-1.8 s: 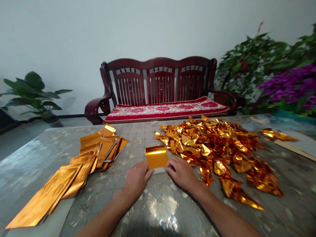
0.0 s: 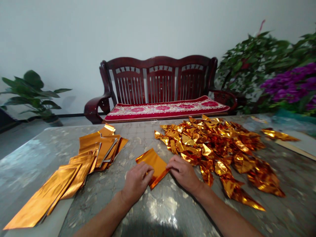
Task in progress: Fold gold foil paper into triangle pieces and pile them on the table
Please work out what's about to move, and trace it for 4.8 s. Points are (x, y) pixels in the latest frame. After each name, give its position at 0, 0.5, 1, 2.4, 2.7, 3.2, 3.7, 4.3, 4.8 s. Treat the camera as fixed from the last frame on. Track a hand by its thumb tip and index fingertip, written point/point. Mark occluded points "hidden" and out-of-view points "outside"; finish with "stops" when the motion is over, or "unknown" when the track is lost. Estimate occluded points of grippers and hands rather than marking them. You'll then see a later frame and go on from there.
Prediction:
gold foil paper sheet: (154, 167) (155, 182) (160, 162) (159, 159) (159, 159) (159, 159) (159, 159) (159, 160) (154, 163)
left hand: (152, 170)/(152, 174) (159, 174)/(163, 161) (147, 168)/(151, 169) (153, 167)/(148, 172) (154, 167)/(148, 171) (153, 167)/(147, 170) (156, 173)/(160, 171) (149, 180)/(155, 173) (155, 186)/(155, 187)
right hand: (171, 167)/(166, 169) (167, 169)/(162, 176) (170, 172)/(166, 161) (171, 164)/(171, 168) (170, 165)/(171, 167) (170, 165)/(171, 167) (169, 165)/(168, 165) (169, 172)/(166, 172) (174, 166)/(170, 165)

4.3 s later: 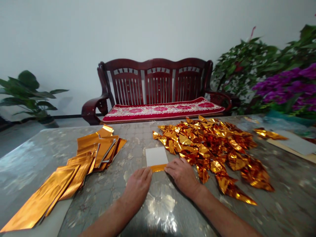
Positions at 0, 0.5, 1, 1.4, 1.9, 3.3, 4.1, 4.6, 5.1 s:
gold foil paper sheet: (157, 159) (152, 163) (150, 162) (156, 173) (155, 162) stops
left hand: (147, 179)/(153, 173) (153, 185)/(154, 186) (157, 178)/(158, 175) (154, 170)/(158, 166) (151, 170)/(153, 169) (151, 170)/(151, 174) (151, 169)/(151, 174) (150, 166)/(149, 173) (150, 166)/(145, 172)
right hand: (167, 171)/(164, 171) (172, 165)/(168, 165) (169, 159)/(168, 160) (161, 173)/(160, 165) (161, 169)/(162, 171) (162, 169)/(161, 170) (162, 167)/(161, 168) (161, 165)/(163, 167) (161, 163)/(164, 167)

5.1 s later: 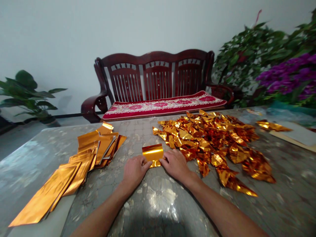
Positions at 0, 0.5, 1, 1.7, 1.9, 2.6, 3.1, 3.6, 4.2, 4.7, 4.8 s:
left hand: (150, 161)/(145, 167) (150, 163)/(144, 166) (154, 170)/(156, 167) (146, 172)/(150, 170) (148, 168)/(151, 166) (147, 159)/(148, 156) (147, 163)/(148, 166) (154, 169)/(156, 164) (146, 161)/(151, 159) (147, 167)/(152, 165) (147, 166)/(152, 165)
right hand: (161, 158)/(165, 161) (161, 158)/(166, 161) (159, 160)/(164, 155) (163, 162)/(161, 160) (162, 160)/(162, 160) (164, 156)/(161, 157) (160, 160)/(161, 164) (166, 158)/(161, 156) (165, 161)/(160, 160) (161, 165)/(160, 165) (161, 164)/(160, 164)

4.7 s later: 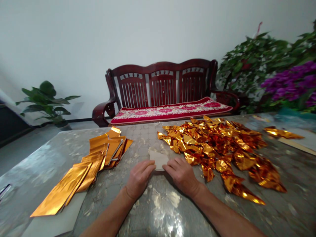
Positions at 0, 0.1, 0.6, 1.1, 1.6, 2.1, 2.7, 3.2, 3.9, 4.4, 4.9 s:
gold foil paper sheet: (159, 160) (159, 158) (159, 162) (160, 163) (159, 163) (159, 163) (158, 172) (151, 173) (156, 174) (157, 173) (156, 171)
left hand: (152, 169)/(157, 167) (152, 168)/(157, 167) (154, 170)/(154, 173) (152, 168)/(150, 172) (152, 168)/(149, 169) (155, 176)/(157, 174) (149, 167)/(155, 162) (138, 165)/(148, 157) (152, 177)/(153, 177) (160, 193)/(154, 178) (154, 180)/(153, 179)
right hand: (165, 167)/(164, 167) (165, 167)/(165, 167) (165, 170)/(166, 172) (166, 166)/(168, 169) (167, 167)/(167, 166) (168, 165)/(168, 163) (165, 172)/(161, 175) (160, 176)/(152, 171) (165, 176)/(160, 173) (165, 174)/(165, 176) (165, 171)/(162, 170)

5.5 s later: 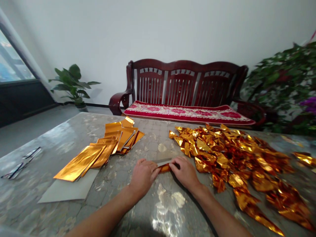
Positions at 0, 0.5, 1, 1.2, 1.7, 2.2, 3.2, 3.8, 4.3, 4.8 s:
gold foil paper sheet: (164, 166) (163, 167) (162, 165) (162, 165) (162, 168) (164, 168) (162, 165) (163, 162) (160, 161) (159, 161)
left hand: (159, 168)/(159, 172) (156, 166)/(154, 171) (155, 167)/(153, 171) (154, 166)/(153, 170) (155, 170)/(157, 168) (160, 183)/(165, 176) (156, 177)/(164, 176) (159, 172)/(160, 172) (153, 171)/(157, 170) (149, 173)/(157, 172)
right hand: (171, 163)/(171, 167) (170, 163)/(170, 166) (169, 164)/(170, 165) (169, 164)/(170, 165) (170, 163)/(171, 165) (172, 162)/(171, 162) (165, 177)/(167, 177) (165, 170)/(165, 171) (162, 166)/(162, 168) (161, 165)/(163, 168)

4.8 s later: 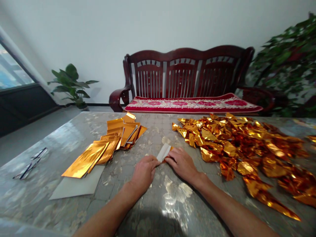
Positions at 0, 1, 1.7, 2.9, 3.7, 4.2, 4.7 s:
gold foil paper sheet: (164, 153) (164, 154) (165, 154) (167, 155) (171, 160) (172, 162) (171, 163)
left hand: (154, 166)/(163, 165) (152, 163)/(161, 163) (157, 159)/(157, 161) (165, 168)/(166, 170) (170, 172)/(170, 165) (171, 173)/(170, 158) (171, 173)/(169, 158)
right hand: (166, 157)/(168, 160) (166, 157)/(168, 159) (166, 157)/(168, 159) (177, 151)/(176, 149) (173, 153)/(173, 152) (174, 153)/(171, 153) (172, 154)/(169, 156)

